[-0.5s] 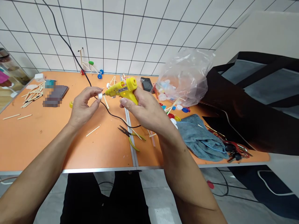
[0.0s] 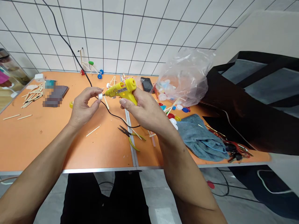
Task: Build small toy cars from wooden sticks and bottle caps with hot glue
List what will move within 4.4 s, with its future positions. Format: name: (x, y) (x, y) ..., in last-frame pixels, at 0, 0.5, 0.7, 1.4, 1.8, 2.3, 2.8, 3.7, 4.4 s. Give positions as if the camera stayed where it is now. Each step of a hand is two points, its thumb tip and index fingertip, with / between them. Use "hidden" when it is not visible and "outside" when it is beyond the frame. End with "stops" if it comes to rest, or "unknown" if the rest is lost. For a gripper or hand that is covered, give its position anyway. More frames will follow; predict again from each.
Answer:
yellow hot glue gun: (123, 90) (123, 89) (123, 89) (124, 89) (124, 89) (124, 90) (125, 92) (115, 101) (114, 104)
stick axle with two white wheels: (104, 100) (104, 99) (104, 99) (104, 99) (104, 99) (104, 99) (98, 92) (96, 90) (101, 94)
left hand: (104, 98)/(102, 94) (103, 98)/(102, 94) (104, 98)/(102, 94) (104, 98)/(103, 94) (104, 98)/(102, 94) (102, 98)/(102, 93) (97, 93)/(94, 89) (94, 92)/(92, 87) (96, 97)/(96, 89)
right hand: (114, 95)/(116, 98) (115, 96)/(115, 97) (115, 96)/(115, 97) (116, 97)/(119, 99) (117, 97)/(119, 99) (118, 98)/(124, 102) (117, 99)/(121, 105) (115, 100)/(114, 103) (115, 93)/(115, 96)

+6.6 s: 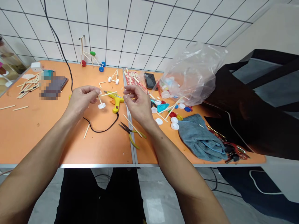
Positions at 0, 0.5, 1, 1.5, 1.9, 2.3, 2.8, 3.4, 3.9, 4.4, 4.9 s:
stick axle with two white wheels: (100, 99) (98, 98) (96, 94) (98, 95) (96, 95) (92, 90) (91, 90) (92, 89) (95, 90) (96, 91) (97, 94)
short wooden stick: (86, 131) (86, 131) (86, 131) (86, 131) (86, 131) (86, 131) (86, 131) (86, 131) (95, 125) (103, 118) (120, 98)
left hand: (100, 91)/(100, 92) (97, 90)/(95, 91) (96, 86)/(91, 87) (96, 85)/(93, 87) (96, 85)/(92, 87) (88, 83)/(87, 84) (86, 82)/(84, 82) (89, 81)/(86, 83) (91, 82)/(88, 83) (93, 84)/(91, 85) (94, 87)/(94, 88)
right hand: (122, 95)/(121, 88) (142, 81)/(143, 78) (140, 84)/(136, 80) (137, 80)/(137, 80) (138, 85)/(133, 84) (140, 86)/(134, 84) (140, 86)/(135, 85) (99, 116)/(94, 119) (80, 132)/(84, 137) (100, 119)/(97, 117) (115, 95)/(122, 94)

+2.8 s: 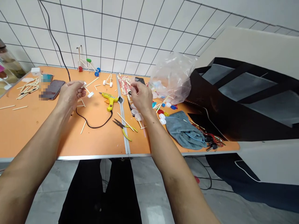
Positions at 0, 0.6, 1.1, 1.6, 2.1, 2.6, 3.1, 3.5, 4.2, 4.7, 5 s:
stick axle with two white wheels: (87, 90) (88, 89) (89, 90) (91, 91) (93, 93) (94, 94) (96, 99) (93, 104) (91, 108) stops
short wooden stick: (83, 128) (83, 128) (89, 121) (97, 113) (113, 95) (114, 92) (124, 87) (119, 87) (114, 90) (112, 92) (105, 94)
left hand: (83, 83)/(81, 83) (86, 82)/(84, 84) (88, 83)/(85, 84) (89, 84)/(88, 85) (91, 87)/(90, 88) (91, 88)/(90, 88) (95, 94)/(94, 93) (93, 100)/(92, 101) (92, 103)/(90, 105) (90, 99)/(89, 104) (101, 95)/(101, 92)
right hand: (131, 87)/(127, 87) (96, 113)/(91, 116) (77, 129)/(81, 134) (96, 113)/(94, 111) (109, 92)/(115, 93) (108, 94)/(112, 83) (117, 90)/(120, 88) (113, 91)/(116, 94) (108, 93)/(112, 96) (107, 95)/(110, 98) (105, 98)/(108, 103)

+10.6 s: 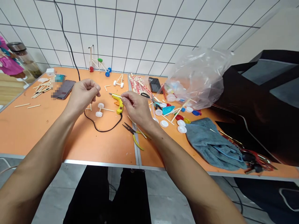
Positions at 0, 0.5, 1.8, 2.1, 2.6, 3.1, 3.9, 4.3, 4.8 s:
stick axle with two white wheels: (100, 110) (100, 110) hidden (102, 89) (113, 93) (116, 92) (114, 92) (107, 88) (110, 90)
short wooden stick: (117, 96) (117, 96) (117, 95) (117, 92) hidden hidden hidden (129, 92) (125, 92)
left hand: (102, 90)/(98, 93) (99, 103)/(97, 100) unknown
right hand: (121, 97)/(118, 101) (122, 97)/(118, 101) (122, 97)/(118, 99) (119, 98)/(114, 98) (104, 100)/(111, 104) (107, 98)/(114, 104) (109, 101)/(114, 102) (121, 91)/(120, 91) (124, 86)/(120, 89)

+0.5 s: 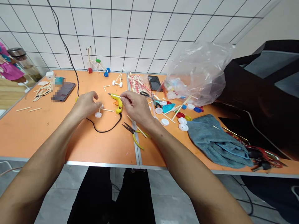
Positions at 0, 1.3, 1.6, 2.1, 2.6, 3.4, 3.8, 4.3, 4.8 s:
stick axle with two white wheels: (100, 110) hidden (100, 90) (110, 94) (112, 92) (111, 92) (104, 89) (106, 90) (108, 92)
short wooden stick: (116, 96) (116, 95) (116, 93) hidden hidden hidden (127, 92) (123, 92) (121, 94)
right hand: (121, 97)/(117, 102) (121, 97)/(117, 99) (118, 98)/(113, 99) (102, 101)/(110, 104) (105, 98)/(113, 104) (108, 102)/(113, 103) (119, 91)/(119, 91) (121, 86)/(118, 89) (118, 89)/(117, 92)

